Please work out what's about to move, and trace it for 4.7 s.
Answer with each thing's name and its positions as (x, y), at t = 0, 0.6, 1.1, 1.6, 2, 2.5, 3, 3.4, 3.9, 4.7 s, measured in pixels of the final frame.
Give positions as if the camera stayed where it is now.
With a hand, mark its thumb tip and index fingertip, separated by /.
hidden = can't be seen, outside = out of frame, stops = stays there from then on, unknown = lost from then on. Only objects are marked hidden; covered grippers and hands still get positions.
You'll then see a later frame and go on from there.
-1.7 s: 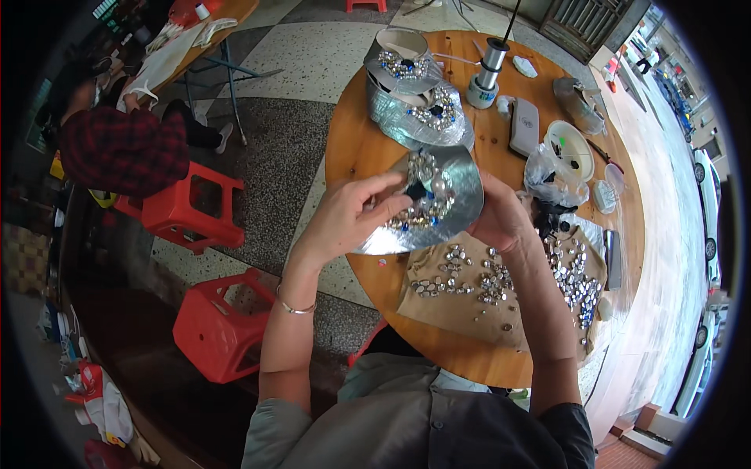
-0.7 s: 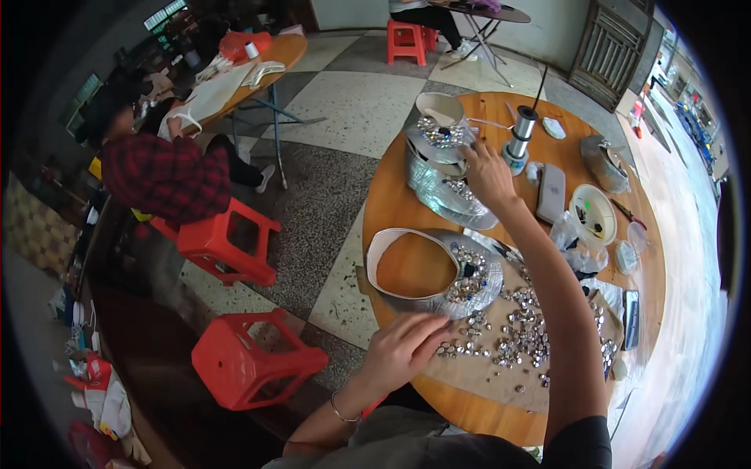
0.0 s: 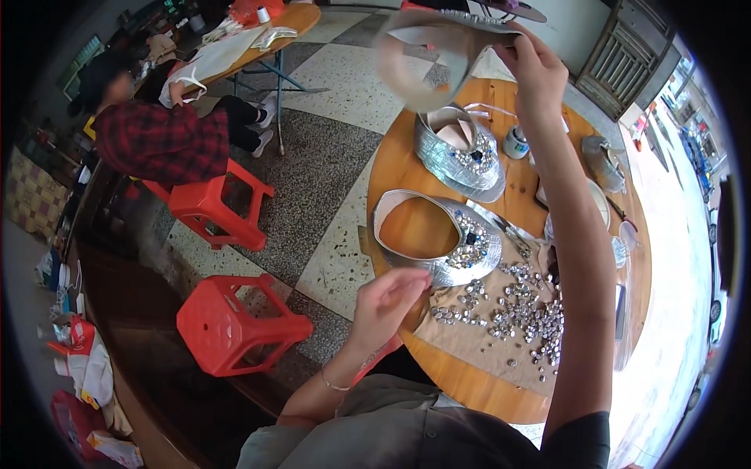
silver jeweled shoe upper: (444, 49) (369, 278) (428, 366) (482, 373) (463, 344) (457, 261) (435, 254) (453, 291) stops
silver jeweled shoe upper: (460, 150) (460, 150) (460, 150) (460, 150) (460, 150) (460, 150) (460, 150) (460, 150) (455, 105) (458, 297)
left hand: (419, 287)/(421, 272) (356, 265)/(359, 235) (361, 255)/(383, 242) (380, 238)/(409, 239) (332, 241)/(387, 253) (450, 254)/(442, 223) (394, 236)/(371, 225) (379, 271)/(369, 250) (387, 297)/(383, 283) (406, 270)/(426, 243)
right hand: (522, 35)/(504, 28) (471, 264)/(485, 245) (470, 304)/(480, 292) (492, 302)/(486, 296) (412, 367)/(409, 344) (485, 225)/(483, 216) (454, 207)/(449, 200) (497, 189)/(500, 173) (495, 116)/(499, 103) (464, 281)/(481, 242)

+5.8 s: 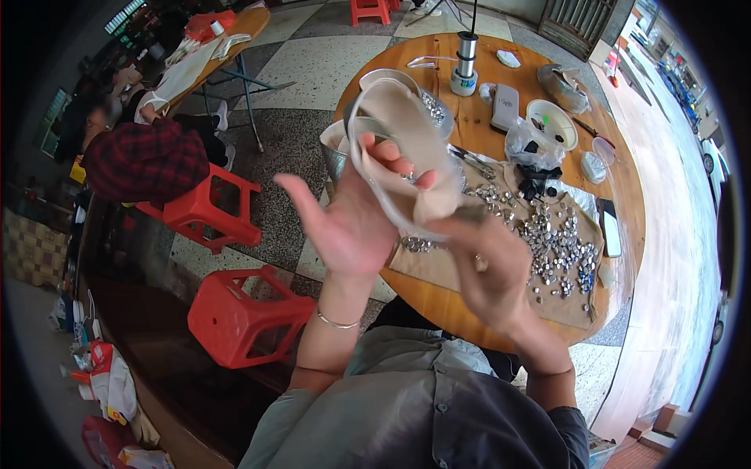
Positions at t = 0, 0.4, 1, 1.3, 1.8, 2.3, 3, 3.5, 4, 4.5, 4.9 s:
silver jeweled shoe upper: (405, 164) (309, 115) (237, 203) (256, 209) (266, 225) (249, 203) (269, 193) (381, 153) (392, 158) (398, 161) (398, 161)
silver jeweled shoe upper: (420, 100) (420, 100) (420, 100) (420, 100) (420, 100) (420, 100) (420, 100) (420, 100) (420, 100) (395, 86) (418, 90)
left hand: (306, 168)/(378, 135) (301, 65)/(301, 61) (214, 169)/(221, 184) (238, 164)/(243, 180) (251, 165)/(254, 182) (217, 168)/(253, 160) (222, 217)/(228, 188) (377, 157)/(360, 157) (386, 180)/(378, 156) (417, 235)/(417, 215) (365, 188)/(407, 162)
right hand: (447, 246)/(444, 223) (375, 93)/(370, 94) (292, 291)/(274, 247) (309, 299)/(283, 264) (330, 294)/(310, 284) (337, 243)/(333, 213) (348, 197)/(348, 184) (420, 123)/(420, 122) (443, 151)/(447, 144) (413, 106)/(408, 93) (492, 65)/(462, 49)

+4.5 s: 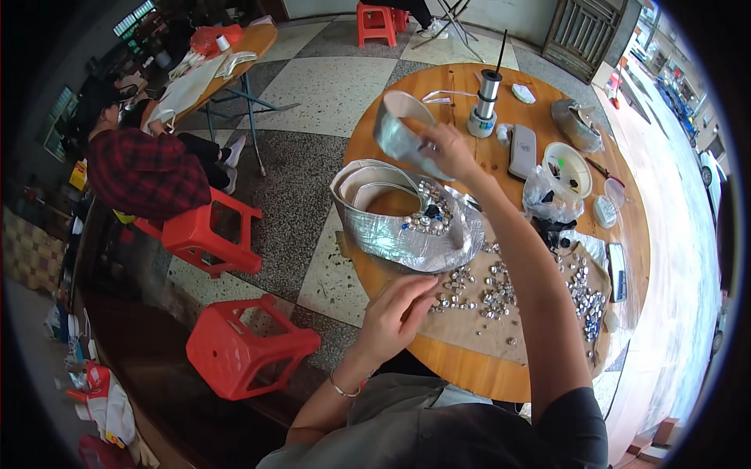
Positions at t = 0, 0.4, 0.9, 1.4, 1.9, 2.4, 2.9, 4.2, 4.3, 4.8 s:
silver jeweled shoe upper: (411, 135) (472, 209) (361, 291) (354, 232) (368, 212) (383, 213) (360, 159) (298, 335) (297, 341) (412, 425)
thin white ribbon strip: (446, 94) (446, 94) (446, 94) (446, 94) (446, 94) (446, 94) (446, 94) (406, 131) (367, 187) (461, 438)
left hand: (430, 300)/(433, 282) (383, 265)/(427, 231) (277, 264)/(329, 223) (316, 271)/(333, 256) (337, 244)/(351, 233) (340, 219)/(362, 216) (258, 128)/(355, 63) (263, 336)/(284, 310) (269, 348)/(295, 318) (402, 420)/(423, 402)
right hand: (424, 150)/(419, 135) (527, 131)/(493, 106) (429, 294)/(423, 251) (426, 180)/(422, 169) (350, 237)/(369, 195) (376, 231)/(382, 202) (400, 193)/(414, 118) (384, 178)/(386, 167) (361, 252)/(358, 240) (486, 425)/(482, 419)

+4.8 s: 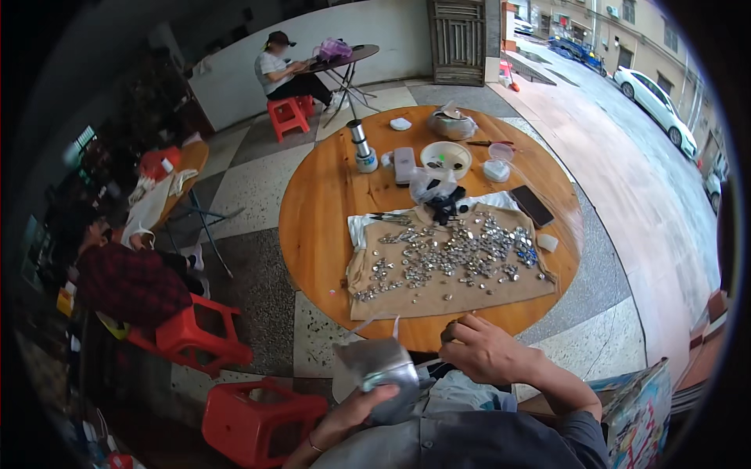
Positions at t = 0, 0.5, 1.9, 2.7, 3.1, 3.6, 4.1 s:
silver jeweled shoe upper: (381, 373) (424, 369) (452, 376) stops
thin white ribbon strip: (417, 358) (452, 356) (492, 336) (474, 349) (458, 349) (467, 340) (447, 342)
left hand: (380, 382)/(398, 368) (389, 354)/(424, 346) (484, 343)/(479, 354) (456, 343)/(472, 336) (420, 371)/(427, 362) (458, 344)/(455, 337) (448, 342)/(440, 340)
right hand: (458, 360)/(449, 355) (489, 372)/(488, 368) (492, 338)/(494, 329) (469, 333)/(458, 335) (493, 326)/(488, 327) (472, 349)/(474, 342) (478, 343)/(478, 335)

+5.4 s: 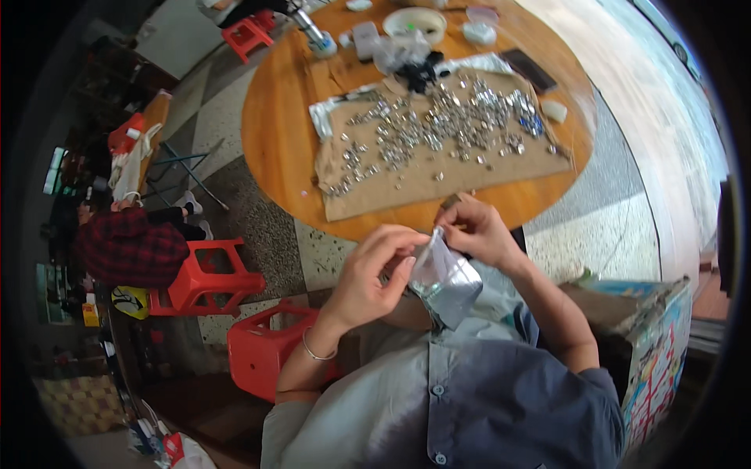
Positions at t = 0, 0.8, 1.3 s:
thin white ribbon strip: (434, 244) (431, 260) (444, 268)
left hand: (417, 267)/(417, 239) (426, 277)/(428, 264) (430, 313)/(427, 309)

